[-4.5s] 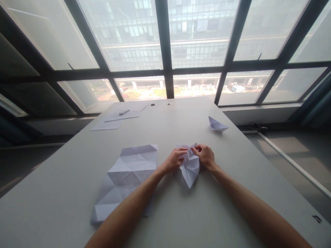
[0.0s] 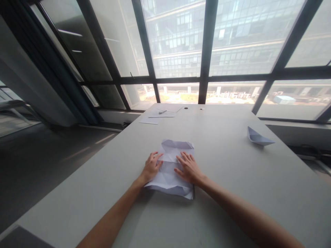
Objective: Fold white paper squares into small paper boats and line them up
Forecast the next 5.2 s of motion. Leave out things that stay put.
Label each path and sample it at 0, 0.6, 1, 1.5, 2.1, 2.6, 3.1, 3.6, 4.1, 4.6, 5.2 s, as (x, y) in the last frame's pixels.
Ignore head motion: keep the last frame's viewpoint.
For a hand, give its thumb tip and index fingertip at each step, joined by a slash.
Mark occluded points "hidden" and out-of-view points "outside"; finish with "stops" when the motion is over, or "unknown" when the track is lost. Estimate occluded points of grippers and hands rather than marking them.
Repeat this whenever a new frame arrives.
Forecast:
creased white paper sheet: (172, 169) (175, 167) (174, 168) (174, 167) (173, 169) (159, 171) stops
white origami boat paper: (259, 138) (259, 138) (259, 138) (259, 138) (259, 138) (259, 138) (257, 137) (219, 149) (219, 160) stops
left hand: (162, 160)/(163, 154) (169, 162)/(167, 153) (168, 163)/(169, 156) (167, 162)/(168, 153) (169, 151)/(171, 148) (209, 139)/(212, 139) (221, 147)/(225, 147) (208, 142)/(205, 142) (215, 152)/(215, 152) (216, 152)/(216, 153) (209, 146)/(209, 147)
right hand: (175, 169)/(176, 157) (185, 162)/(185, 152) (177, 174)/(180, 159) (178, 184)/(177, 165) (177, 184)/(178, 166) (206, 172)/(201, 165) (266, 145)/(262, 145) (222, 162)/(220, 164) (218, 154)/(214, 150) (221, 155)/(218, 155) (229, 152)/(230, 154)

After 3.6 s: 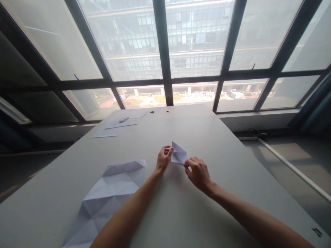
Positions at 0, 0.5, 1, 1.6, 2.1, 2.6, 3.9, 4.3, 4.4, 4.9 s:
white origami boat paper: (179, 155) (180, 168) (181, 167) (181, 168) (182, 171) (187, 159) (190, 169) (194, 169) (193, 170) (186, 165)
left hand: (172, 148)/(171, 147) (180, 156)/(180, 157) (181, 157)/(181, 158) (173, 151)/(175, 152) (173, 153)/(176, 154) (165, 146)/(165, 150) (187, 166)/(184, 159) (187, 176)/(179, 158) (189, 178)/(178, 159) (182, 166)/(183, 155)
right hand: (186, 166)/(185, 168) (183, 158)/(179, 155) (186, 158)/(183, 159) (192, 154)/(193, 155) (188, 155)/(187, 157) (209, 144)/(207, 145) (197, 173)/(197, 163) (212, 164)/(206, 156) (211, 161)/(206, 155) (191, 168)/(186, 159)

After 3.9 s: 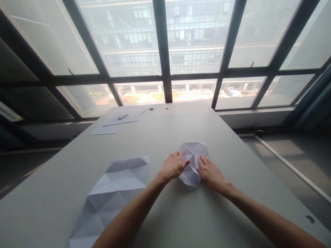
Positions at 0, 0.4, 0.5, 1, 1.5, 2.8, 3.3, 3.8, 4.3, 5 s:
white origami boat paper: (191, 164) (195, 164) (194, 165) (188, 161) (188, 164) (187, 170) (187, 168) stops
left hand: (188, 161)/(185, 155) (189, 171)/(179, 154) (190, 173)/(179, 155) (184, 162)/(184, 151) (187, 164)/(184, 152) (184, 168)/(183, 155) stops
right hand: (198, 168)/(197, 158) (212, 159)/(206, 152) (211, 157)/(206, 151) (192, 164)/(186, 155) (193, 162)/(194, 150) (190, 175)/(192, 162) (192, 161)/(196, 150) (189, 162)/(190, 153) (191, 161)/(192, 151) (192, 160)/(193, 151)

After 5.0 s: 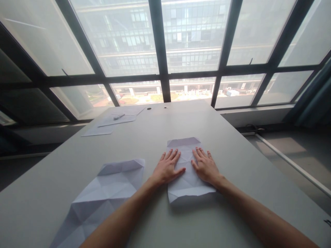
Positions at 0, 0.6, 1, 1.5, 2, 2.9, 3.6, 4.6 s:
white origami boat paper: (188, 169) (188, 168) (188, 169) (189, 168) (189, 168) (186, 164) (186, 162) (188, 153)

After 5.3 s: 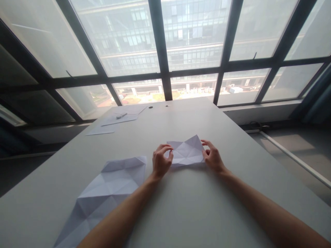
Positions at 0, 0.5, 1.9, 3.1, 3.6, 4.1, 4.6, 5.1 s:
white origami boat paper: (186, 152) (187, 154) (188, 163) stops
left hand: (170, 151)/(173, 150) (178, 158)/(182, 158) (190, 170)/(190, 154) (186, 165)/(184, 150) (188, 166)/(188, 152) stops
right hand: (203, 150)/(200, 141) (203, 155)/(197, 148) (186, 162)/(187, 151) (192, 159)/(188, 148) (189, 164)/(186, 152) (194, 158)/(196, 147) (190, 161)/(187, 149) (188, 162)/(188, 150)

